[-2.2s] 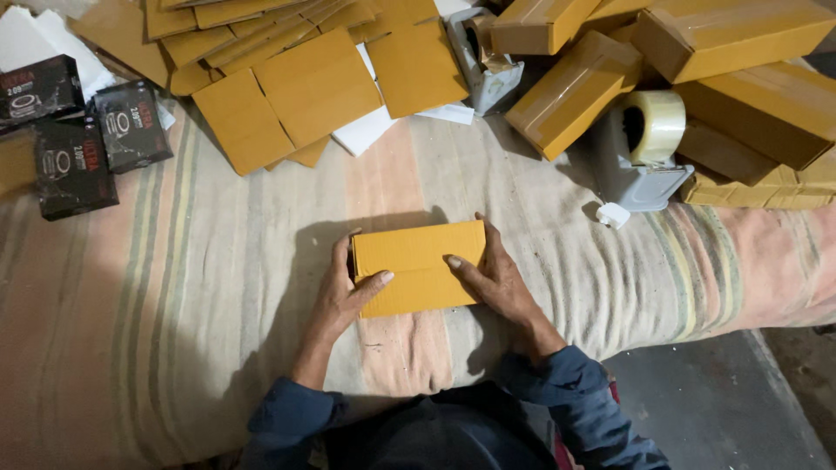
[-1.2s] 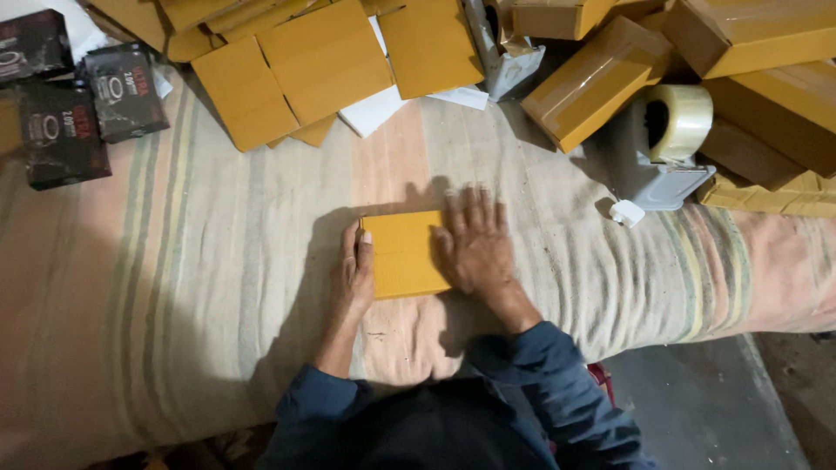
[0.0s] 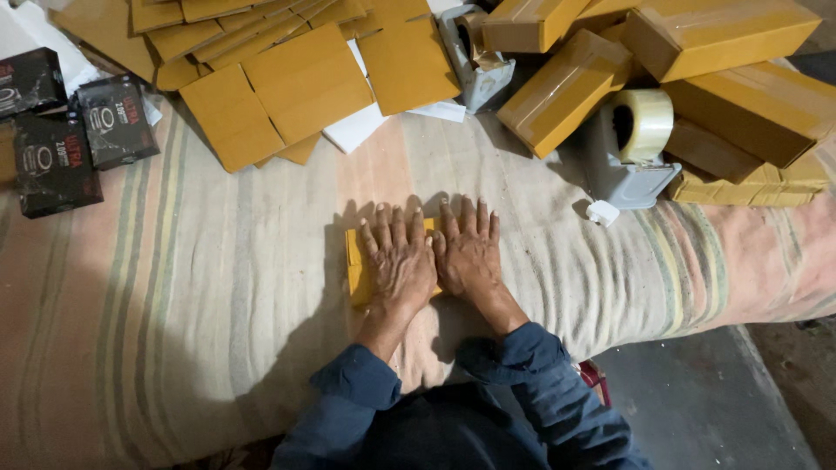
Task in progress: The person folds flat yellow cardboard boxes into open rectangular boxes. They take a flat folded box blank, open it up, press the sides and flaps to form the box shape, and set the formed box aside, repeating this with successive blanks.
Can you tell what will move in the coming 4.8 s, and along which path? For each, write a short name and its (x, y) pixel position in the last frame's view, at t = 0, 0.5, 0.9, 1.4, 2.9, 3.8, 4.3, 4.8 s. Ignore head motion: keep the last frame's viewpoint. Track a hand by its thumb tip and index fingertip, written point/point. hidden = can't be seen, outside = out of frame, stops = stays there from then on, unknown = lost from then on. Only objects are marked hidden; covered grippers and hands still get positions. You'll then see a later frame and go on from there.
left hand: (432, 244)/(416, 210) (382, 238)/(361, 209) (377, 240)/(361, 212) (392, 239)/(380, 211) (368, 236)/(355, 215) (376, 244)/(354, 217) (378, 275)/(342, 243) (379, 288)/(331, 232)
right hand: (433, 237)/(447, 200) (432, 237)/(447, 203) (435, 237)/(446, 203) (415, 231)/(426, 196) (441, 225)/(454, 194) (443, 232)/(459, 201) (439, 264)/(467, 213) (443, 271)/(462, 213)

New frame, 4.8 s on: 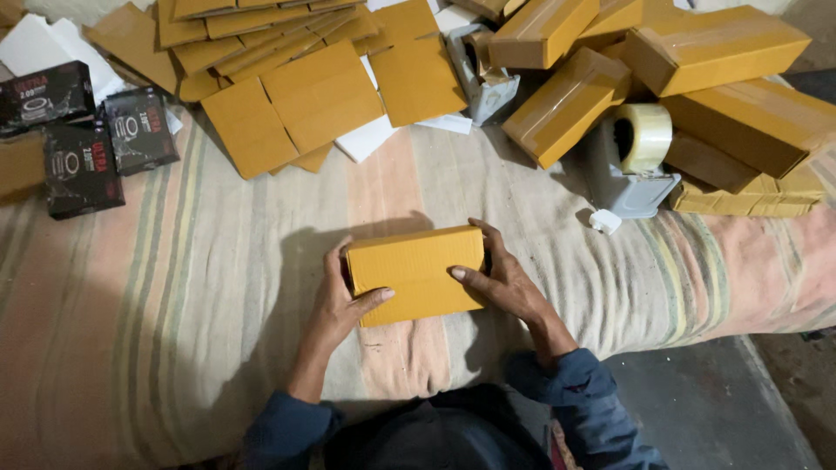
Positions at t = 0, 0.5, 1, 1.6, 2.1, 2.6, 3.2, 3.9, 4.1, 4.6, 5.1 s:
left hand: (391, 290)/(346, 236) (380, 325)/(360, 270) (398, 256)/(380, 226) (386, 256)/(373, 228) (393, 240)/(388, 237) (396, 234)/(382, 230) (401, 241)/(390, 235) (404, 241)/(387, 234) (402, 244)/(398, 235) (393, 255)/(376, 227) (393, 261)/(376, 233)
right hand: (453, 273)/(471, 220) (466, 319)/(463, 258) (409, 259)/(418, 225) (438, 245)/(451, 218) (398, 240)/(408, 235) (414, 231)/(429, 236) (408, 239)/(422, 235) (413, 237)/(431, 232) (405, 243)/(412, 239) (410, 254)/(430, 226) (431, 248)/(431, 224)

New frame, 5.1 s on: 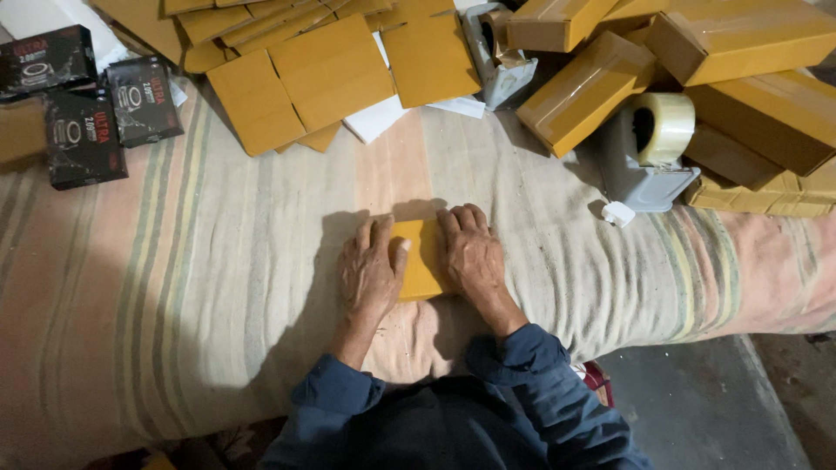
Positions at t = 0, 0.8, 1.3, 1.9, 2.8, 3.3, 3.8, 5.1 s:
yellow cardboard box: (419, 260) (418, 259) (421, 257) (421, 254) (427, 260) (435, 269) (213, 322) hidden
yellow cardboard box blank: (302, 85) (302, 85) (302, 85) (302, 85) (302, 85) (302, 85) (302, 85) (358, 126)
left hand: (403, 247)/(386, 217) (398, 259)/(387, 222) (411, 279)/(400, 239) (399, 279)/(393, 246) (398, 250)/(367, 215) (390, 266)/(368, 224) (363, 238)/(362, 214) (325, 164)/(326, 161)
right hand: (442, 234)/(442, 210) (435, 246)/(446, 210) (427, 263)/(453, 217) (412, 287)/(428, 234) (469, 262)/(489, 225) (482, 264)/(496, 228) (322, 314)/(313, 269) (441, 255)/(466, 218)

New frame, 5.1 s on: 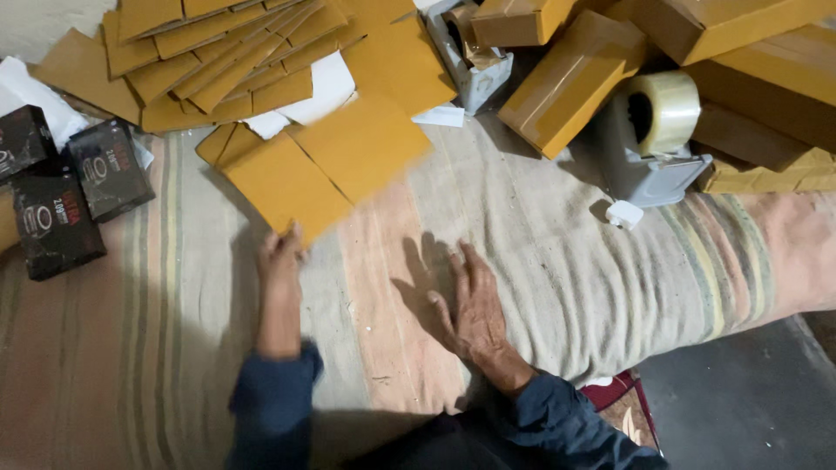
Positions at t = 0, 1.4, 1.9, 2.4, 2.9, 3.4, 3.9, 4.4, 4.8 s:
yellow cardboard box blank: (327, 167) (397, 300) (388, 322) (382, 324) (414, 311) (396, 301) (395, 302) (400, 299) (402, 301)
left hand: (298, 215)/(300, 210) (315, 283)/(329, 232) (294, 384)/(323, 289) (418, 402)/(340, 346) (385, 349)/(322, 288) (374, 329)/(333, 290) (378, 327)/(361, 281) (376, 319)/(357, 270) (365, 289)/(323, 247)
right hand: (436, 293)/(456, 250) (473, 314)/(494, 242) (476, 290)/(480, 228) (437, 287)/(414, 253) (421, 236)/(401, 219) (423, 281)/(418, 250) (407, 286)/(398, 224) (486, 275)/(462, 257) (454, 260)/(483, 206)

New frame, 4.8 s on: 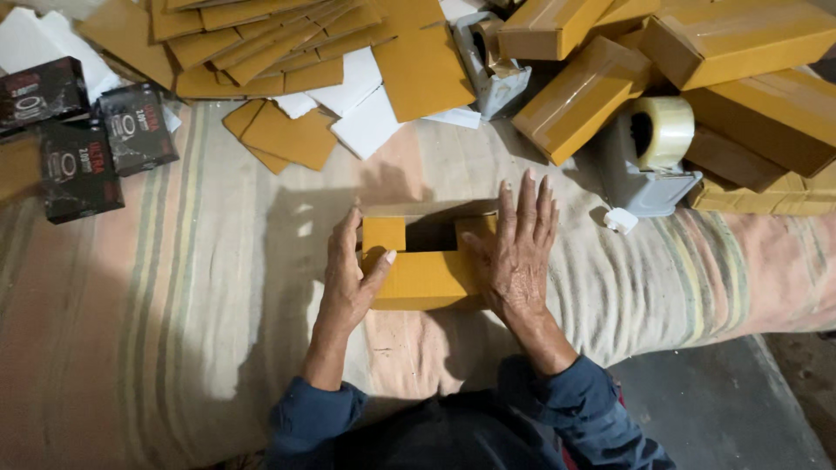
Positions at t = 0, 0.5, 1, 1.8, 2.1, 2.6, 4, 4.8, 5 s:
left hand: (389, 253)/(357, 210) (367, 246)/(374, 232) (443, 239)/(433, 206) (446, 231)/(435, 223) (420, 226)/(403, 217) (405, 224)/(394, 221) (409, 237)/(410, 214) (441, 311)/(423, 238) (426, 314)/(411, 240)
right hand: (473, 233)/(506, 185) (385, 265)/(400, 215) (451, 249)/(468, 208) (469, 255)/(475, 211) (474, 252)/(473, 207) (475, 251)/(474, 209) (426, 233)/(437, 221) (423, 304)/(437, 217) (431, 316)/(459, 218)

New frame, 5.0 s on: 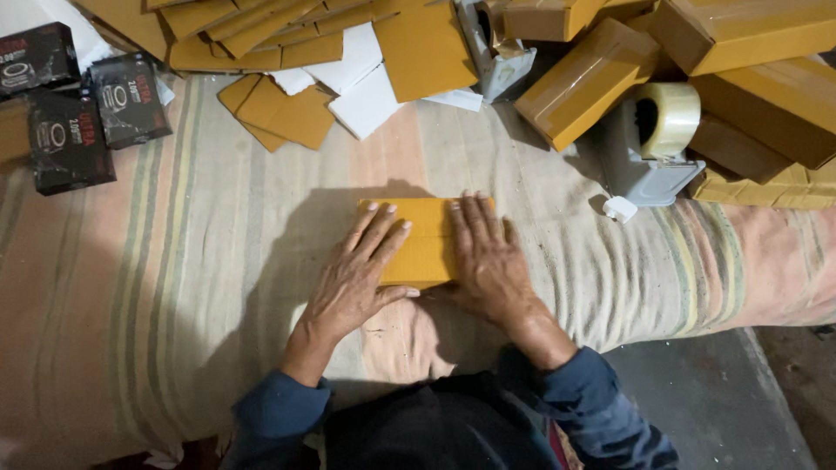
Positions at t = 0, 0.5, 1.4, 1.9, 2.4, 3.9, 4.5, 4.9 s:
yellow cardboard box blank: (427, 243) (427, 243) (428, 242) (425, 244) (424, 245) (422, 261) (428, 258) (421, 263)
left hand: (418, 296)/(405, 221) (409, 296)/(389, 217) (410, 233)/(388, 194) (402, 221)/(385, 185) (401, 214)/(387, 195) (390, 288)/(369, 263) (392, 290)/(390, 268) (391, 259)/(348, 219)
right hand: (423, 299)/(455, 201) (451, 277)/(470, 205) (450, 231)/(474, 190) (451, 228)/(467, 186) (443, 217)/(457, 184) (478, 291)/(469, 263) (474, 242)/(471, 215) (471, 234)/(493, 207)

